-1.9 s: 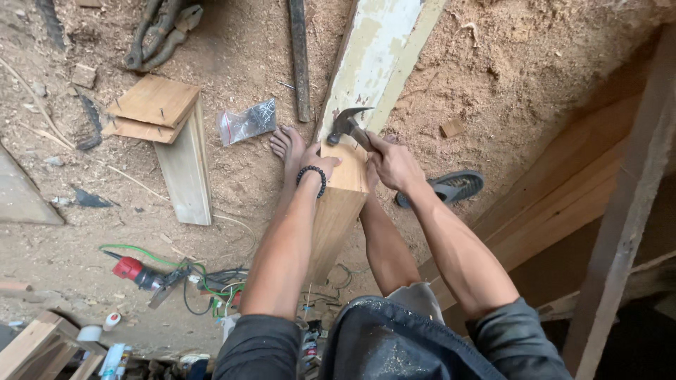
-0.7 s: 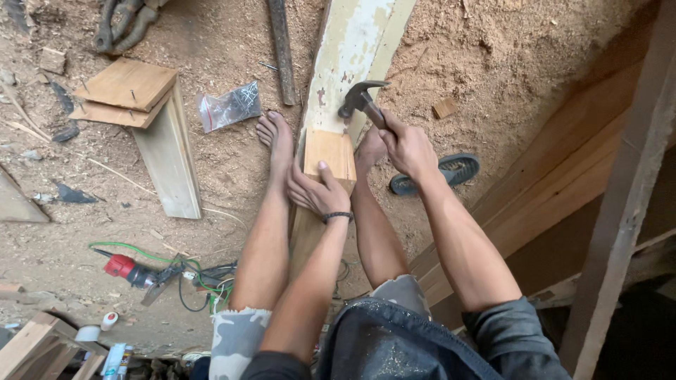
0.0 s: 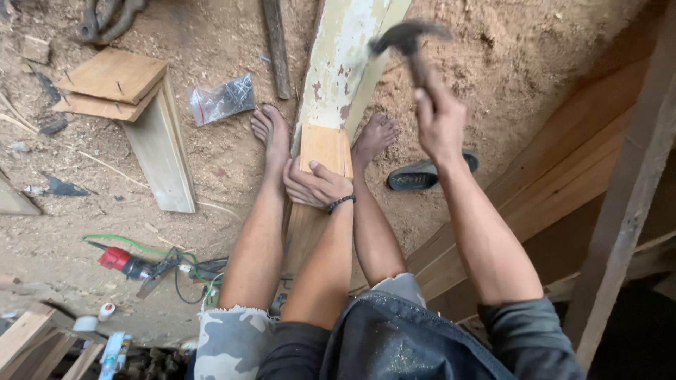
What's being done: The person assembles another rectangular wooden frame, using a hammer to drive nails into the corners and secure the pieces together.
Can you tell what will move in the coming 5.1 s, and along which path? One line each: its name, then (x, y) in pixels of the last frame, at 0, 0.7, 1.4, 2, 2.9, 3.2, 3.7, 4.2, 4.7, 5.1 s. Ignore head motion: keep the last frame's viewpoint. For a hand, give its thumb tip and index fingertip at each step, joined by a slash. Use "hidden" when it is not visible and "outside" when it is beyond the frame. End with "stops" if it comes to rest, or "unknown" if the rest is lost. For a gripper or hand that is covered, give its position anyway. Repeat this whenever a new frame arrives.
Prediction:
claw hammer with wooden handle: (419, 72) (439, 66) (390, 103) (363, 126) (359, 126) (383, 166) (396, 217) (398, 186) (364, 165) (358, 179)
rectangular wooden frame: (317, 195) (319, 196) (319, 200) (318, 199) (316, 207) (313, 209) (325, 250) (364, 119) (341, 99) (337, 129)
left hand: (272, 111)/(266, 107) (276, 109)/(255, 106) (277, 128)/(262, 109) (277, 127)/(262, 109) (278, 140)/(262, 118) (316, 175)/(299, 171) (343, 291)/(328, 261) (300, 251)/(305, 243) (278, 168)/(276, 139) (319, 130)/(306, 102)
right hand: (422, 95)/(424, 67) (439, 93)/(436, 66) (395, 130)/(390, 109) (369, 146)/(365, 129) (355, 146)/(361, 124) (369, 176)/(375, 176) (378, 214)/(379, 215) (385, 186)/(398, 160) (356, 160)/(360, 156) (338, 181)/(358, 170)

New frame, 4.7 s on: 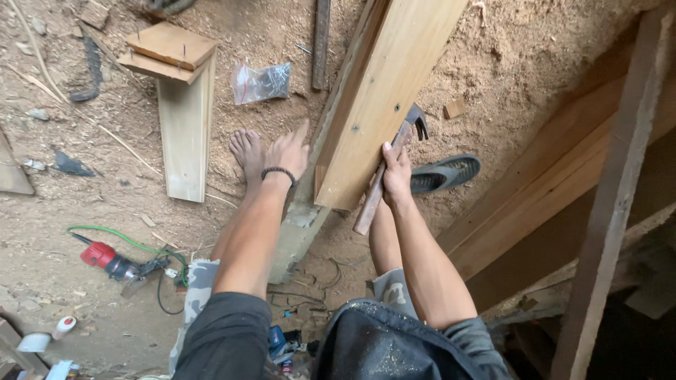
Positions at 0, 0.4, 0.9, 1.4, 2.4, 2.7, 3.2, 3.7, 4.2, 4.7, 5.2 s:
claw hammer with wooden handle: (394, 151) (386, 165) (397, 188) (427, 137) (433, 135) (426, 138) (410, 133) (412, 132) (416, 128) (416, 127) (435, 117)
rectangular wooden frame: (380, 90) (377, 114) (367, 152) (375, 121) (367, 125) stops
left hand: (310, 151)/(312, 124) (369, 107)/(356, 85) (383, 94)/(354, 85) (387, 96)/(367, 83) (383, 77)/(370, 66) (381, 76)/(369, 68) (374, 75)/(360, 70) (378, 79)/(369, 72) (380, 79)/(370, 71) (382, 82)/(372, 73) (371, 76)/(359, 68)
right hand: (388, 145)/(390, 144) (370, 163)/(385, 158) (386, 195)/(391, 191) (419, 144)/(419, 143) (430, 140)/(435, 130) (423, 142)/(428, 133) (403, 139)/(415, 126) (409, 137)/(417, 124) (411, 137)/(419, 122) (411, 133)/(413, 122) (426, 126)/(439, 110)

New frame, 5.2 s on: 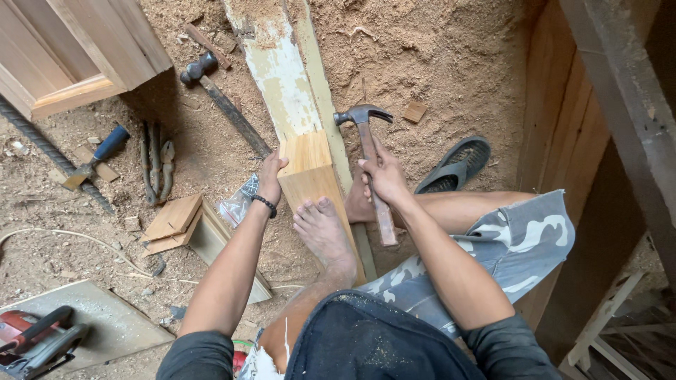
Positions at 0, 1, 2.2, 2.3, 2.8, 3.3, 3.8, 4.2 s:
claw hammer with wooden handle: (370, 153) (311, 115) (311, 113) (302, 59) (303, 33) (304, 45) (312, 130) (340, 92)
right hand: (362, 168)/(372, 142) (306, 126)/(304, 125) (310, 125)/(303, 121) (305, 84)/(293, 74) (290, 49)/(279, 28) (296, 53)/(296, 20) (306, 143)/(303, 137) (332, 112)/(327, 100)

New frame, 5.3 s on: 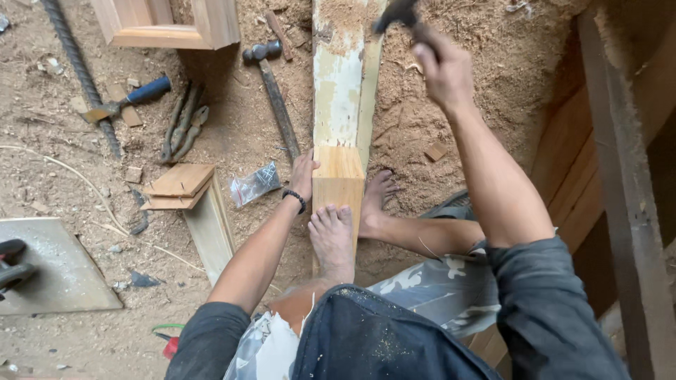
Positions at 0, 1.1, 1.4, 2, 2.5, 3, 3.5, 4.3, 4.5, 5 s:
claw hammer with wooden handle: (423, 40) (393, 114) (386, 136) (430, 97) (435, 95) (437, 111) (431, 212) (450, 154) (460, 158) (475, 147)
rectangular wooden frame: (338, 198) (338, 200) (338, 201) (339, 198) (336, 195) (336, 200) (350, 209) (361, 128) (375, 153) (366, 192)
left hand: (317, 164)/(325, 155) (320, 168)/(319, 149) (325, 164)/(322, 144) (327, 168)/(319, 164) (314, 170)/(316, 161) (312, 165)/(314, 188) (328, 164)/(326, 182) (229, 38)/(231, 72) (206, 108)/(336, 30) (366, 208)/(255, 174)
right hand: (418, 49)/(412, 33) (377, 129)/(374, 124) (374, 147)/(373, 142) (427, 116)/(435, 109) (440, 99)/(440, 107) (429, 126)/(441, 108) (422, 216)/(427, 202) (451, 131)/(449, 137) (461, 136)/(461, 139) (461, 142)/(477, 115)

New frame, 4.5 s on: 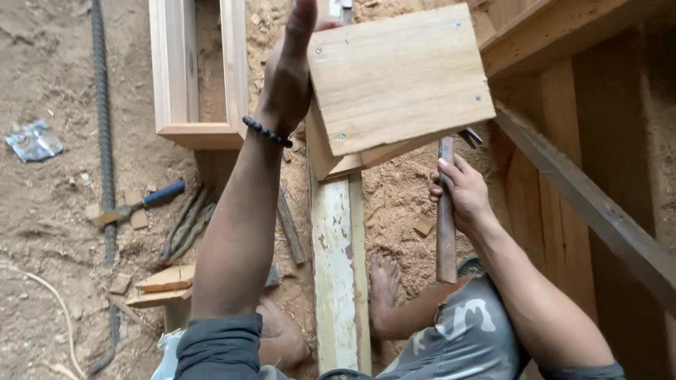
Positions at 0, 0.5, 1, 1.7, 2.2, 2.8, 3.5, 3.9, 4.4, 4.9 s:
claw hammer with wooden handle: (446, 185) (454, 175) (446, 185) (440, 199) (439, 202) (448, 199) (477, 173) (539, 160) outside (554, 182)
rectangular wooden frame: (386, 100) (383, 138) (365, 158) (349, 108) (351, 105) (351, 111) (360, 198) (360, 171) (367, 196) (370, 201)
left hand: (299, 12)/(350, 40) (383, 177)/(304, 110) (330, 145)/(292, 72) (308, 53)/outside (312, 35)/outside (309, 61)/outside (322, 193)/(289, 167) (383, 102)/(362, 73) (395, 119)/(374, 84) (390, 120)/(365, 108)
right hand: (441, 166)/(442, 170) (442, 167)/(447, 152) (431, 199)/(441, 166) (428, 217)/(433, 178) (428, 220)/(431, 181) (434, 215)/(448, 171) (474, 210)/(487, 158) (534, 202)/(556, 134) (649, 194)/outside (556, 217)/(580, 159)

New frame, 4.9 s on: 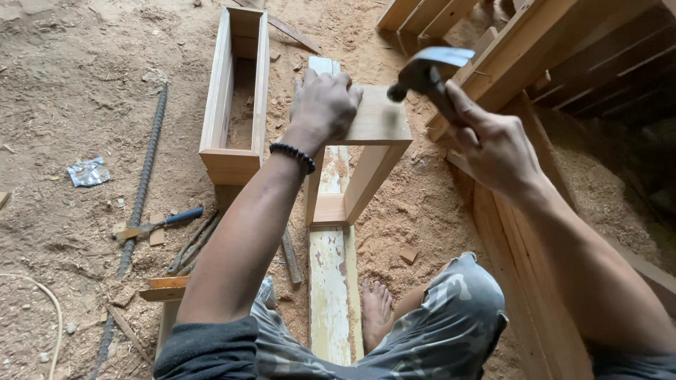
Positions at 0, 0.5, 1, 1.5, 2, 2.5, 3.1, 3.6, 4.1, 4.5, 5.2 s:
claw hammer with wooden handle: (449, 108) (494, 110) (448, 103) (423, 92) (355, 88) (396, 100) (430, 154) (429, 111) (399, 160) (394, 165) (378, 170)
rectangular wooden frame: (354, 158) (353, 154) (351, 154) (349, 155) (347, 159) (350, 155) (353, 157) (389, 163) (333, 128) (339, 139) (332, 127)
left hand: (362, 91)/(348, 97) (358, 88)/(346, 95) (323, 87)/(329, 73) (304, 93)/(330, 92) (299, 95)/(314, 89) (301, 97)/(315, 95) (311, 115)/(322, 123) (333, 113)/(352, 124) (322, 132)/(297, 98) (319, 149)/(301, 115) (314, 141)/(293, 98)
right hand: (459, 132)/(455, 89) (502, 141)/(509, 92) (457, 133)/(449, 89) (437, 120)/(423, 76) (377, 115)/(358, 72) (411, 129)/(402, 82) (412, 147)/(423, 147) (421, 146)/(430, 126) (379, 168)/(390, 159) (375, 170)/(386, 162) (362, 181)/(371, 173)

